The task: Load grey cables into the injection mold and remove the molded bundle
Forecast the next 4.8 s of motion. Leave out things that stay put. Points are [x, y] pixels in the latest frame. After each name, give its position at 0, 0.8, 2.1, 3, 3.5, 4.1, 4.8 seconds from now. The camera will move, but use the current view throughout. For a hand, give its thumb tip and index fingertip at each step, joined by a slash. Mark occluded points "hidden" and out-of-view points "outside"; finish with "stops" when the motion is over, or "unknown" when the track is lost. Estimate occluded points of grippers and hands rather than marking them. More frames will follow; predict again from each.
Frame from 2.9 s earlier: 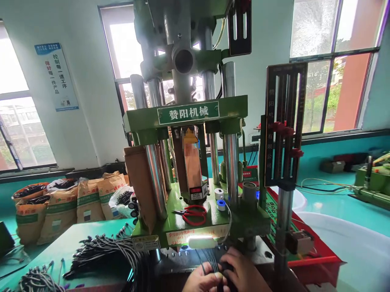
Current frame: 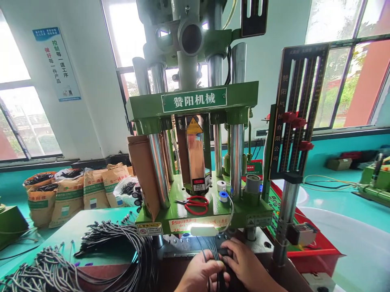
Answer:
left hand: [224, 264]/[219, 257] [224, 263]/[219, 258] [224, 265]/[219, 258] [224, 264]/[219, 257] [225, 263]/[215, 258] [223, 260]/[211, 260] [225, 267]/[215, 258]

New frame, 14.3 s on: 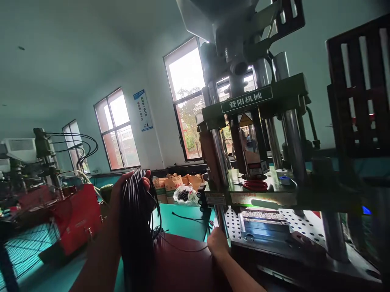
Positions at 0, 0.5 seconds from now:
large bundle of molded grey cables: [137, 223] [142, 233]
single molded grey cable: [204, 247] [172, 222]
left hand: [135, 176]/[148, 172] [138, 193]/[151, 187]
right hand: [209, 230]/[210, 230] [171, 203]/[170, 191]

